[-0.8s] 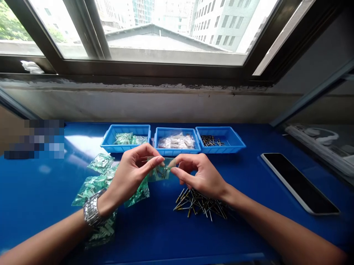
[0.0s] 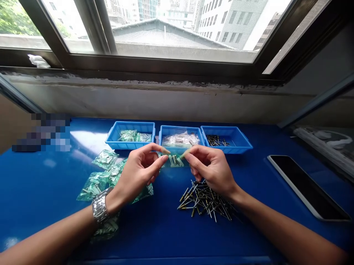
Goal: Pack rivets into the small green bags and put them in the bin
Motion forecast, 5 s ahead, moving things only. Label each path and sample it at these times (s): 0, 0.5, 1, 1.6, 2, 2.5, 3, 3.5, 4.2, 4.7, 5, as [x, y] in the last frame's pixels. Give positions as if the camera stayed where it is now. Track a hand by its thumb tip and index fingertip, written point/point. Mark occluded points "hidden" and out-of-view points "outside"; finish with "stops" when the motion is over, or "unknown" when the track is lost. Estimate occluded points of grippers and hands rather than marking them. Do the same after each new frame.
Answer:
small green bag of parts: [175, 158] [176, 159] [175, 154] [174, 158] [175, 160] [176, 156] [172, 164] [131, 135] stops
small green bag of parts: hidden hidden hidden hidden hidden hidden hidden hidden [142, 168] [176, 157] [175, 157]
left hand: [172, 157]/[169, 157] [170, 158]/[165, 164] [163, 157]/[167, 151] [169, 156]/[165, 162] [170, 158]/[163, 164] [166, 156]/[167, 152] [168, 156]/[164, 163] [127, 132]/[123, 130] [153, 158]/[149, 161] [173, 150]/[171, 152] [171, 156]/[165, 162]
right hand: [184, 158]/[184, 163] [186, 154]/[187, 164] [187, 159]/[182, 146] [184, 157]/[184, 164] [185, 154]/[188, 166] [186, 155]/[181, 148] [183, 164]/[185, 176] [184, 160]/[183, 172] [182, 162]/[182, 171] [183, 158]/[182, 163] [184, 156]/[181, 161]

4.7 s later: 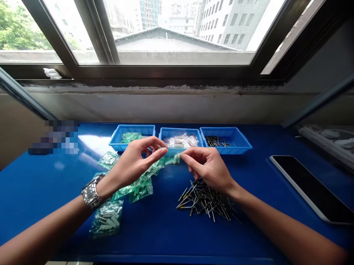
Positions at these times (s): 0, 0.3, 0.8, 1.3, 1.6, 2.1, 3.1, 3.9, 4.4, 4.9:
small green bag of parts: [173, 157] [172, 157] [170, 155] [171, 156] [171, 157] [170, 161] [171, 154] [135, 134] [136, 138] [136, 138]
left hand: [170, 150]/[168, 152] [168, 156]/[163, 162] [164, 158]/[161, 162] [158, 159]/[162, 151] [158, 159]/[162, 152] [165, 157]/[157, 166] [160, 159]/[162, 149] [132, 131]/[129, 133] unknown
right hand: [180, 158]/[179, 163] [180, 156]/[179, 161] [180, 158]/[174, 158] [182, 160]/[176, 146] [183, 160]/[177, 146] [178, 162]/[183, 171] [182, 158]/[176, 145] [178, 162]/[179, 173] [180, 162]/[181, 173] [176, 167]/[177, 178]

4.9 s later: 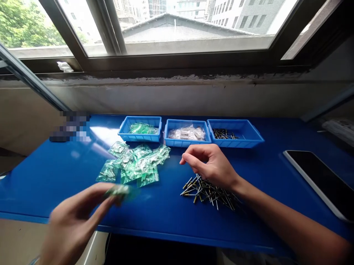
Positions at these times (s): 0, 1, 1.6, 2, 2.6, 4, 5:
small green bag of parts: [119, 194] [179, 144] [176, 145] [179, 146] [176, 150] [179, 143] [177, 145]
left hand: [121, 192]/[125, 185] [176, 147]/[171, 150] [171, 148]/[170, 148] [168, 148]/[171, 142] [173, 148]/[166, 154] [168, 149]/[170, 141] [171, 145]/[169, 149]
right hand: [181, 156]/[182, 167] [186, 146]/[184, 149] [186, 150]/[181, 146] [191, 149]/[185, 137] [184, 150]/[185, 158] [190, 149]/[184, 135] [186, 147]/[182, 145]

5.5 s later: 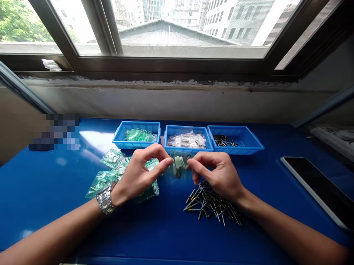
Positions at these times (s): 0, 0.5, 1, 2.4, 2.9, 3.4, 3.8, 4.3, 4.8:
small green bag of parts: [179, 164] [142, 133] [143, 135] hidden hidden hidden hidden hidden hidden
left hand: [174, 158]/[169, 166] [138, 127]/[132, 131] [159, 174]/[155, 167] [176, 162]/[169, 167] [176, 163]/[170, 166] [173, 164]/[166, 168] [169, 162]/[170, 156] [167, 161]/[170, 156] [173, 161]/[164, 169]
right hand: [186, 165]/[188, 172] [189, 164]/[190, 179] [190, 165]/[191, 178] [185, 163]/[181, 165] [185, 163]/[180, 166] [185, 164]/[179, 163] [190, 162]/[183, 150] [190, 164]/[182, 153] [188, 162]/[188, 174]

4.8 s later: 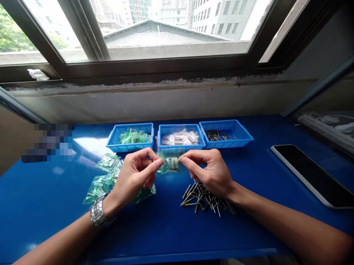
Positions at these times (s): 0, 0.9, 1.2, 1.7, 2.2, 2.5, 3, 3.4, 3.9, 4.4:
small green bag of parts: [171, 162] [170, 163] [135, 128] [139, 135] hidden hidden hidden hidden hidden hidden
small green bag of parts: hidden hidden [157, 162] [157, 162] [159, 162] [168, 157] [173, 156] [174, 157] [172, 156] [171, 156]
left hand: [165, 159]/[158, 168] [163, 160]/[162, 165] [133, 129]/[131, 135] [156, 173]/[157, 157] [155, 166]/[155, 163] [163, 153]/[165, 156] [170, 154]/[169, 160] [168, 156]/[168, 160] [168, 157]/[169, 160] [163, 159]/[168, 150]
right hand: [180, 158]/[181, 171] [179, 161]/[182, 175] [178, 166]/[183, 181] [179, 168]/[183, 182] [179, 167]/[184, 181] [179, 160]/[180, 165] [182, 156]/[180, 163] [181, 157]/[180, 166] [179, 159]/[176, 163] [182, 157]/[173, 146]

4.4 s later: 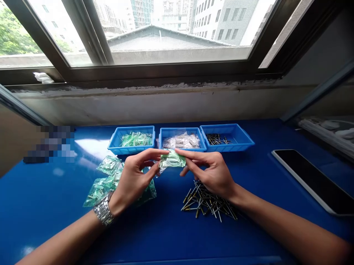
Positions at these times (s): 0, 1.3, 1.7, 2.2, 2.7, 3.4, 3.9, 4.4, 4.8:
small green bag of parts: [172, 160] [174, 161] [173, 159] [172, 165] [138, 138] [138, 138] hidden hidden hidden
small clear bag of metal parts: [160, 171] [160, 171] [160, 171] [160, 171] [160, 171] [162, 165] [171, 170] [172, 163] [173, 159]
left hand: [165, 163]/[170, 154] [169, 162]/[168, 168] [164, 162]/[170, 152] [167, 162]/[167, 167] [133, 134]/[131, 127] [163, 171]/[160, 170] [172, 165]/[174, 164] [171, 163]/[168, 168] [165, 164]/[169, 156]
right hand: [183, 161]/[175, 149] [180, 163]/[180, 171] [182, 163]/[175, 149] [178, 166]/[179, 176] [178, 170]/[178, 182] [180, 168]/[180, 180] [175, 172]/[174, 173] [179, 165]/[178, 166] [181, 164]/[175, 151]

